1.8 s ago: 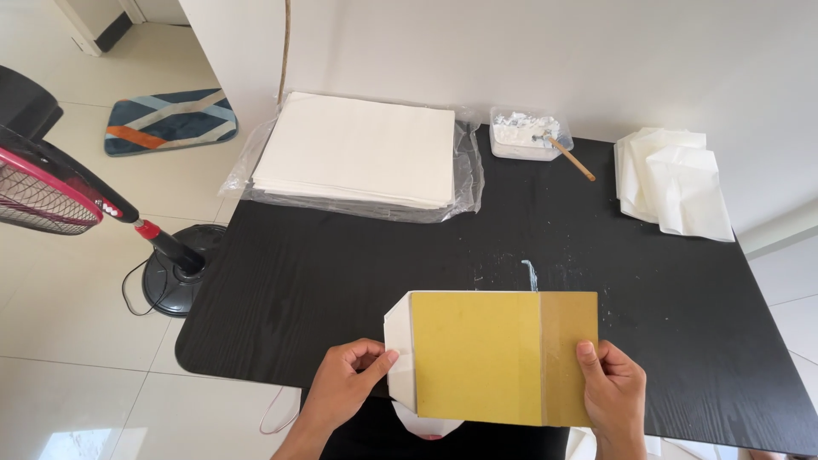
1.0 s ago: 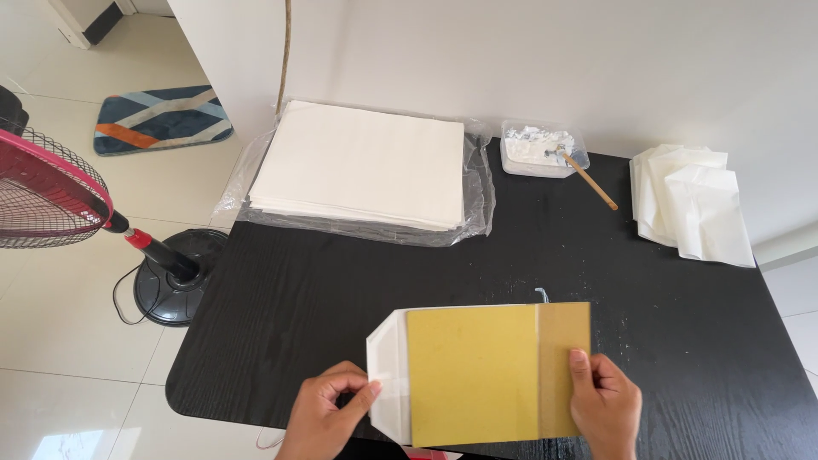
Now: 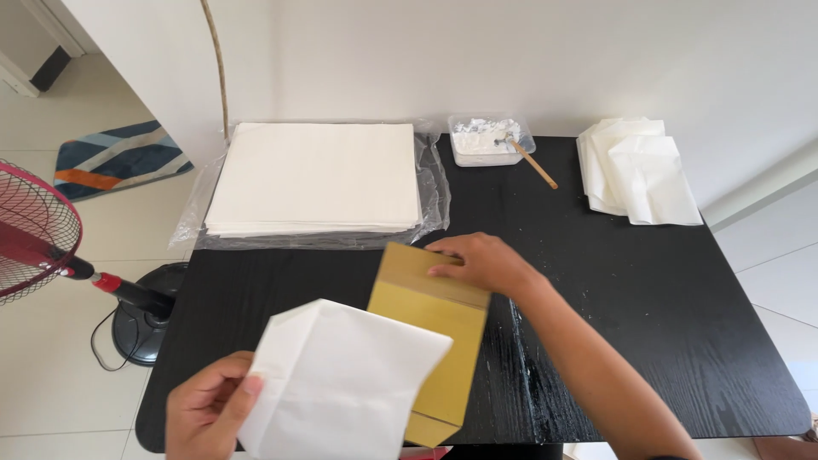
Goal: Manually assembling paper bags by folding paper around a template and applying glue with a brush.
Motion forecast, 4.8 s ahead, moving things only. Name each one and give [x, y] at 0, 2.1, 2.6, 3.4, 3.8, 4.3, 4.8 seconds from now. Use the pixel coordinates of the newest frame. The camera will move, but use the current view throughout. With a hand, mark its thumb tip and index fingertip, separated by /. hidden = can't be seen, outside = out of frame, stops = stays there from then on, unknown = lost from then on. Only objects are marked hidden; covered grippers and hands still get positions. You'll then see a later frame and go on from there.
yellow cardboard template: [435, 335] [384, 332] [414, 338] [419, 352] [423, 334] [425, 308] [425, 308]
finished white paper bag: [343, 381] [701, 234] stops
left hand: [260, 378]/[268, 384] [366, 357]/[353, 335] [401, 389]/[359, 344] [419, 394]/[393, 332] [423, 368]/[396, 310] [380, 237]/[371, 217] [361, 221]/[370, 206]
right hand: [432, 270]/[430, 252] outside [440, 412]/[465, 368] [431, 382]/[466, 330] [434, 371]/[466, 317] [461, 393]/[477, 346] [446, 420]/[454, 361]

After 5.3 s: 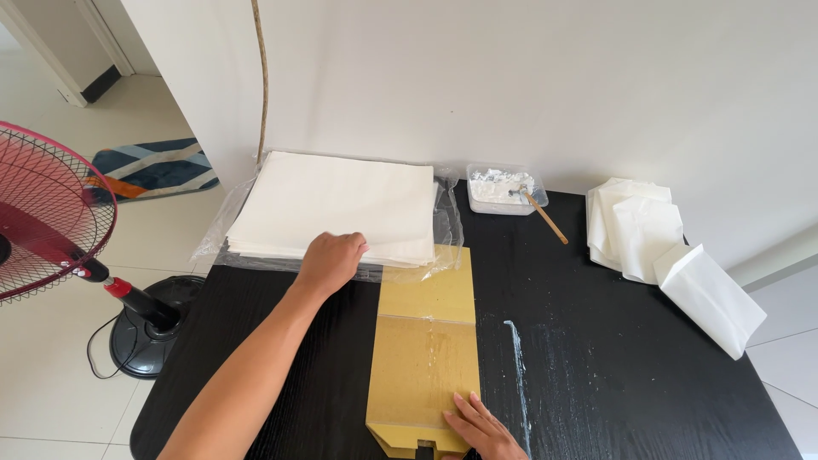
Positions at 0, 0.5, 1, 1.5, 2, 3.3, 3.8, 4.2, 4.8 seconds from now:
yellow cardboard template: [426, 346] [432, 338] [427, 338] [416, 349] [418, 353] [414, 348] [401, 342] [392, 340] [383, 338]
white paper sheet: [336, 207] [290, 342] [297, 376] [333, 391] [357, 401] [347, 395] stops
left hand: [363, 247]/[353, 258] [267, 429]/[255, 408] outside/[262, 459] [338, 432]/[324, 387] [353, 428]/[341, 370] [352, 425]/[345, 362] [352, 438]/[350, 361] [356, 438]/[357, 363] [354, 433]/[355, 366]
right hand: outside/[448, 411] [475, 428]/[465, 414] [487, 401]/[481, 392] [450, 426]/[450, 425] [451, 442]/[450, 437] [453, 434]/[451, 433] [444, 428]/[441, 427] stops

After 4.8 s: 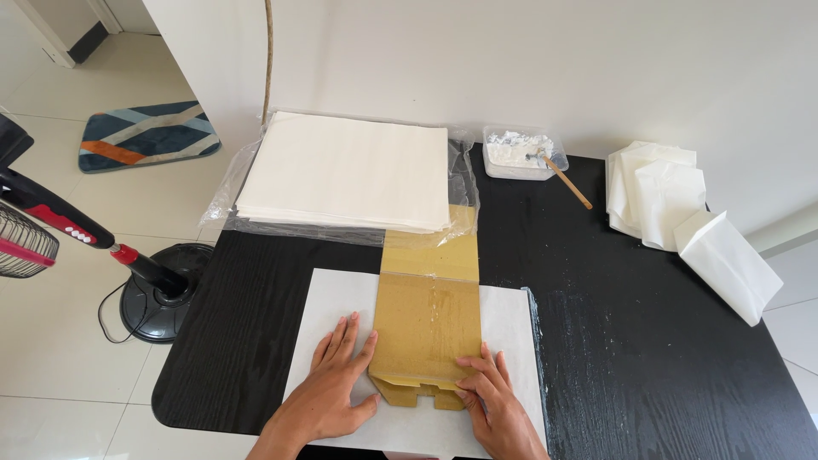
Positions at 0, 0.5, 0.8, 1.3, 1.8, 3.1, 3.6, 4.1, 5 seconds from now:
yellow cardboard template: [428, 304] [430, 300] [452, 302] stops
white paper sheet: [368, 358] [368, 358] [368, 358] [359, 361] [413, 368] [433, 368] [432, 368] [434, 366] [440, 368]
left hand: [377, 396]/[376, 331] [376, 391]/[375, 332] [349, 385]/[319, 331] [359, 421]/[318, 351] [384, 354]/[383, 315] [436, 370]/[418, 300] [436, 406]/[417, 306] [403, 448]/[396, 377] [435, 390]/[426, 305]
right hand: [464, 391]/[462, 394] [459, 404]/[463, 399] [449, 403]/[459, 393] [445, 402]/[454, 369] [446, 403]/[456, 371] [447, 405]/[457, 370] [426, 374]/[454, 355] [427, 374]/[453, 358] [472, 328]/[502, 307]

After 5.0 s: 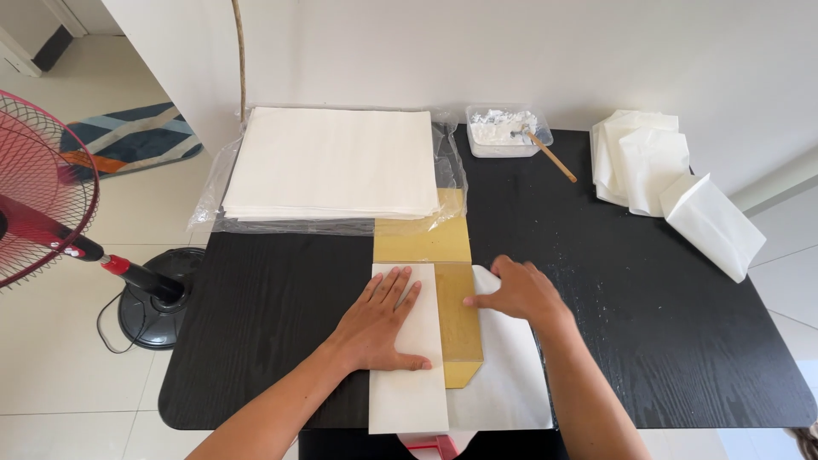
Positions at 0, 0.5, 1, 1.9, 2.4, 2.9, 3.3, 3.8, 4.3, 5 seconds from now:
left hand: [433, 369]/[419, 288] [435, 364]/[422, 287] [436, 366]/[425, 285] [445, 351]/[433, 286] [442, 356]/[428, 285] [436, 353]/[428, 280] [432, 351]/[427, 280] [433, 348]/[429, 278] [434, 347]/[424, 271] [438, 340]/[421, 271]
right hand: [465, 306]/[494, 283] [476, 300]/[475, 318] [445, 308]/[450, 321] [453, 301]/[442, 306] [460, 299]/[455, 279] [473, 400]/[472, 332] [444, 453]/[431, 395] outside/[361, 409] [443, 435]/[455, 372] [534, 407]/[550, 385]

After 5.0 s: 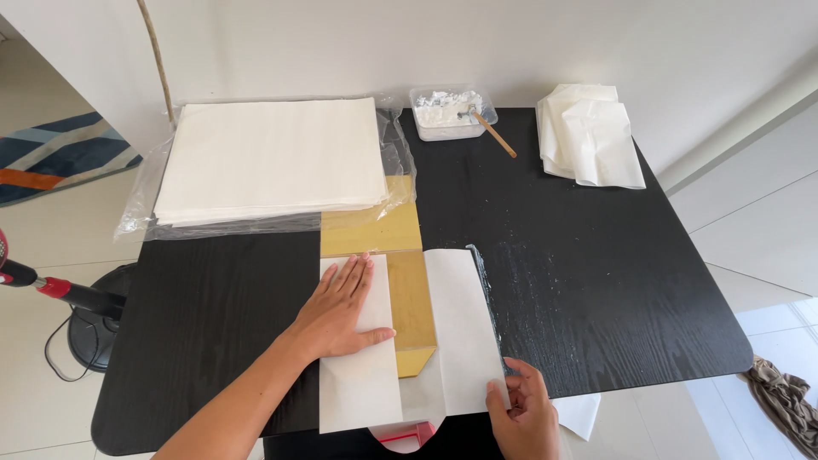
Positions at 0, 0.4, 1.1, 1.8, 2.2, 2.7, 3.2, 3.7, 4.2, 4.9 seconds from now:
wooden glue brush: [493, 133] [493, 133] [493, 133] [493, 133] [510, 108] [617, 192] [583, 300] [553, 291] [555, 295] [546, 282]
left hand: [393, 330]/[371, 262] [395, 333]/[375, 264] [396, 331]/[377, 264] [460, 249]/[455, 241] [462, 268]/[463, 262] [455, 269]/[458, 259] [456, 266]/[457, 252] stops
right hand: [493, 386]/[508, 363] [500, 381]/[509, 362] [500, 380]/[511, 360] [492, 167]/[513, 135] [515, 112]/[512, 107] [667, 191]/[639, 192] [576, 289]/[563, 290] [540, 278]/[533, 280] [538, 280]/[530, 281] [536, 269]/[525, 273]

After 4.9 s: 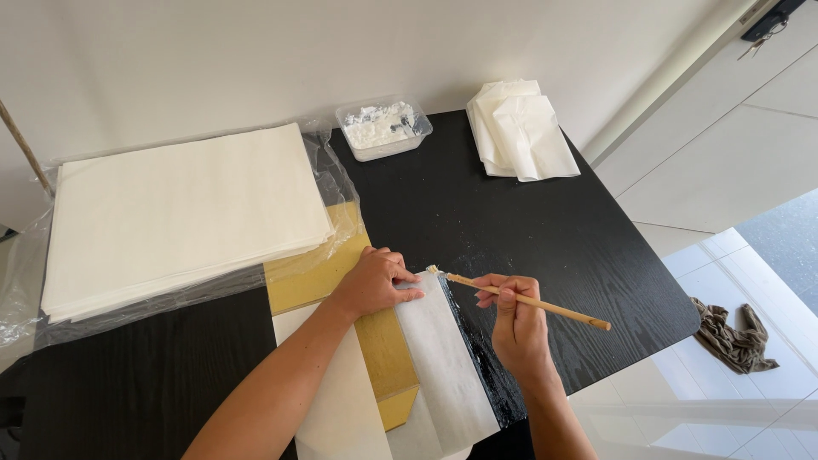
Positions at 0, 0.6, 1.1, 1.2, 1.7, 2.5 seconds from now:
wooden glue brush: [521, 299] [526, 296] [554, 303] [536, 292] [546, 301] [527, 299]
right hand: [509, 288]/[499, 293] [514, 286]/[502, 293] [537, 290]/[522, 297] [526, 283]/[511, 289] [530, 292]/[521, 307] [512, 293]/[505, 297]

